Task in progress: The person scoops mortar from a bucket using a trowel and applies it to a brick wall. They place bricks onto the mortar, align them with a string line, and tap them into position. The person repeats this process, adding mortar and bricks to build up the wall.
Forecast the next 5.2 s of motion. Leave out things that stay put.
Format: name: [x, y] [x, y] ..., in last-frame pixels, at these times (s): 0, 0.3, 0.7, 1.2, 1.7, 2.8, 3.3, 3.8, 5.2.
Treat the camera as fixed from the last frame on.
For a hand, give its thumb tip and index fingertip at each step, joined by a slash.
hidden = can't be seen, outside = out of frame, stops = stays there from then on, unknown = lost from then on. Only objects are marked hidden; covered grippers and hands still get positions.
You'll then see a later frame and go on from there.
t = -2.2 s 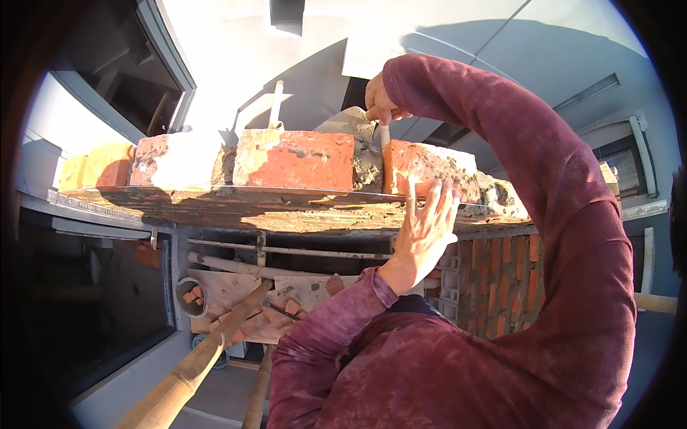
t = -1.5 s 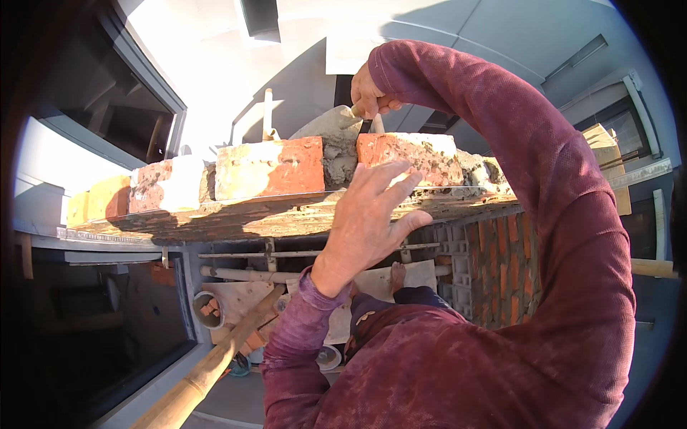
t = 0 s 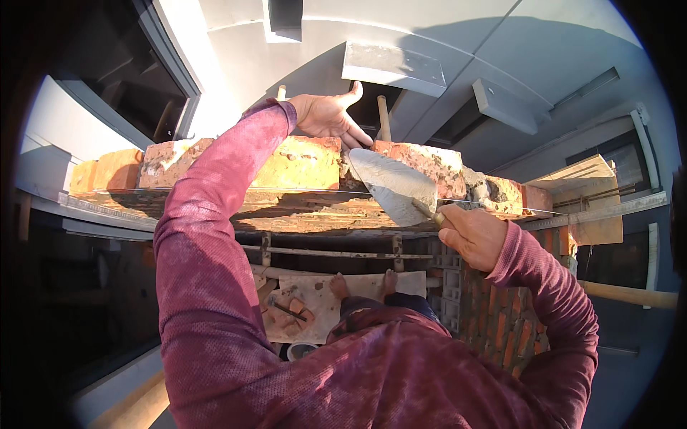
steel masonry trowel: [395, 188] [404, 196] [420, 188] [348, 103] [346, 130] [411, 197] [437, 249] [405, 269] [366, 375]
mortar bucket with white handle: hidden hidden hidden hidden hidden hidden [389, 406] [386, 384] [387, 393]
left hand: [359, 88]/[367, 147] [377, 94]/[379, 139] [389, 105]/[381, 132] [228, 17]/[268, 24] [208, 306]/[224, 278] [358, 354]/[351, 348] [386, 387]/[388, 380] [406, 387]/[414, 374] [364, 426]/outside
right hand: [445, 231]/[449, 226] [456, 232]/[463, 227] [476, 223]/[482, 219] [426, 133]/[416, 124] [394, 127]/[391, 131] [437, 234]/[438, 216] [461, 272]/[460, 261] [438, 266]/[432, 256] [415, 352]/[392, 354]

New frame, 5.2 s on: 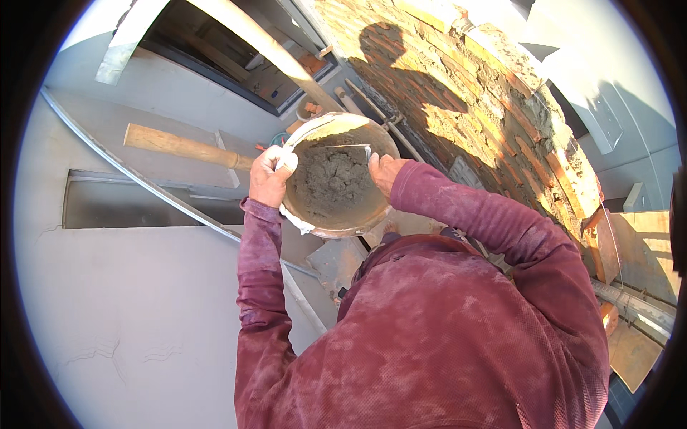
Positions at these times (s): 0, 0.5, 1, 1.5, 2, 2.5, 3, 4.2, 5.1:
steel masonry trowel: [346, 148] [331, 156] [363, 152] [443, 158] [439, 186] [434, 174] [458, 181] [616, 177] [567, 213]
mortar bucket with white handle: [337, 175] [336, 152] [356, 132] [404, 146] [441, 157] [452, 146] [466, 152] [502, 190] [448, 173]
left hand: [292, 159]/[287, 165] [308, 116]/[297, 121] [334, 94]/[327, 97] [411, 106]/[411, 106] [445, 120]/[452, 118] [435, 119]/[431, 117] [425, 122]/[423, 123] [476, 162]/[467, 168] [430, 139]/[427, 142]
right hand: [394, 191]/[379, 166] [384, 177]/[370, 154] [405, 179]/[402, 163] [448, 202]/[456, 209] [445, 225]/[455, 232] [440, 221]/[447, 223] [479, 230]/[480, 234] [598, 253]/[611, 234] [546, 240]/[541, 237]

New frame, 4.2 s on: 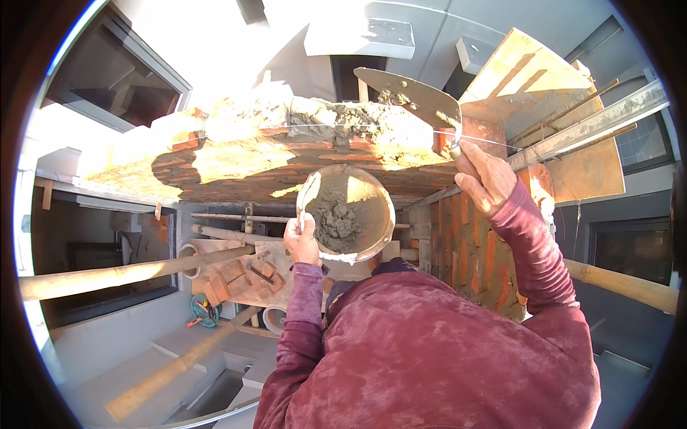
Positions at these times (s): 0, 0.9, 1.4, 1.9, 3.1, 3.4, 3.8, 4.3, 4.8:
steel masonry trowel: [416, 100] [411, 166] [298, 240] [274, 231] [285, 254] [305, 264] [341, 238] [313, 270] [356, 242]
mortar bucket with white handle: [346, 213] [301, 240] [280, 242] [290, 242] [280, 268] [293, 277] [311, 291] [310, 276] [313, 238]
left hand: [308, 214]/[308, 225] [266, 232]/[266, 235] [245, 224]/[242, 227] [236, 213]/[236, 212] [236, 252]/[235, 254] [247, 261]/[245, 259] [288, 275]/[288, 246] [271, 271]/[273, 246] [254, 227]/[258, 235]
right hand: [463, 177]/[460, 148] [417, 204]/[411, 205] [352, 268]/[343, 249] [337, 252]/[315, 228] [348, 276]/[321, 250] [354, 285]/[350, 270] [379, 262]/[376, 255] [359, 290]/[354, 292] [422, 263]/[396, 265]

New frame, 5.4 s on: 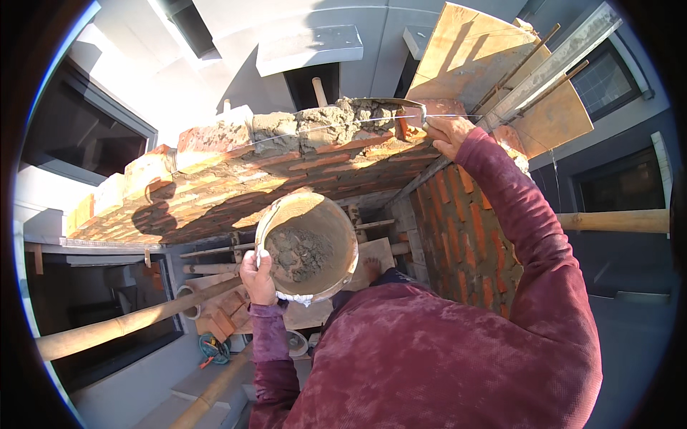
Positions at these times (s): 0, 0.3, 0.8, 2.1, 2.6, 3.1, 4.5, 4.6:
steel masonry trowel: [395, 104] [423, 106] [372, 148] [292, 239] [314, 209] [307, 258] [357, 93] [354, 99]
mortar bucket with white handle: [307, 247] [308, 246] [283, 261] [280, 268] [293, 273] [298, 277] [330, 206] [329, 207]
left hand: [264, 250]/[265, 258] [266, 248]/[267, 255] [244, 257]/[244, 267] [248, 249]/[244, 248] [281, 243]/[266, 249] [269, 267]/[267, 254] [277, 206]/[284, 203] [277, 205]/[284, 202]
right hand: [438, 141]/[431, 121] [463, 173]/[462, 147] [385, 190]/[370, 189] [348, 259]/[326, 237] [361, 240]/[357, 227] [350, 277]/[353, 271] [409, 149]/[407, 129] [409, 141]/[412, 138]

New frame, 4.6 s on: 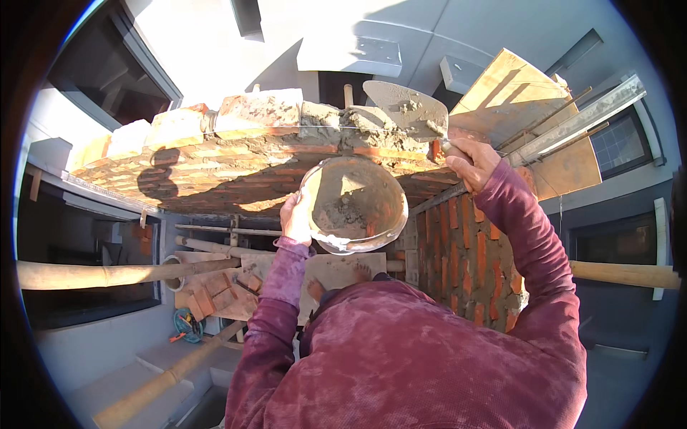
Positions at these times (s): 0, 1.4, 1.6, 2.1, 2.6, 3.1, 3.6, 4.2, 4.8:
steel masonry trowel: [411, 110] [363, 149] [410, 159] [398, 172] [418, 110] [352, 99] [298, 262] [272, 225] [300, 241]
mortar bucket with white handle: [353, 205] [339, 224] [336, 228] [321, 229] [319, 234] [288, 250] [274, 263] [266, 260] [280, 267]
left hand: [305, 191]/[311, 190] [302, 207]/[301, 217] [296, 212]/[297, 217] [283, 216]/[285, 220] [286, 223]/[284, 233] [256, 241]/[257, 246] [244, 238]/[244, 233] [239, 236]/[237, 234] [268, 236]/[262, 235]
right hand: [451, 160]/[452, 159] [387, 193]/[380, 197] [426, 213]/[422, 209] [418, 215]/[421, 202] [442, 144]/[443, 138] [421, 163]/[407, 134] [348, 274]/[328, 253] [333, 259]/[310, 234] [344, 272]/[334, 256]

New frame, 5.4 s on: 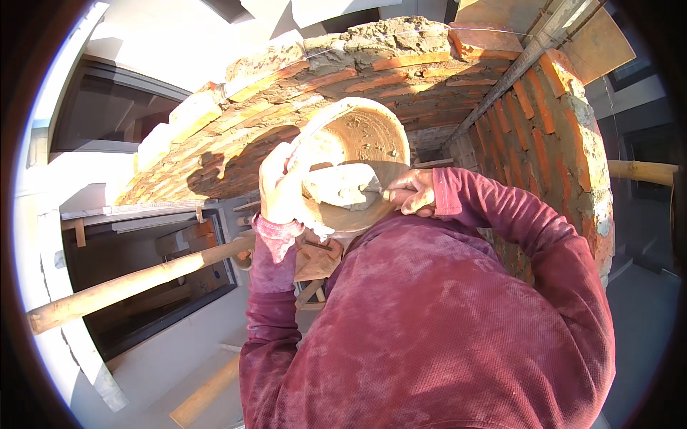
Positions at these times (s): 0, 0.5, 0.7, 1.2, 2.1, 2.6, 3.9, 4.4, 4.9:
steel masonry trowel: [346, 186] [436, 135] [486, 88] [475, 40] [448, 159] [368, 181] [326, 219] [325, 209] [337, 207]
mortar bucket with white handle: [351, 166] [377, 155] [388, 158] [420, 150] [322, 253] [221, 275] [243, 256] stops
left hand: [305, 155]/[306, 160] [329, 129]/[335, 134] [349, 129]/[353, 132] [386, 118]/[388, 126] [323, 274]/[322, 275] [219, 299]/[228, 298] [306, 269]/[304, 275] [286, 270]/[292, 279] [282, 258]/[283, 267]
right hand: [404, 209]/[401, 208] [496, 184]/[473, 173] [524, 142]/[511, 134] [491, 97]/[498, 86] [462, 171]/[472, 173] [397, 196]/[406, 185] [342, 225]/[343, 220] [335, 219]/[329, 219] [345, 221]/[350, 214]

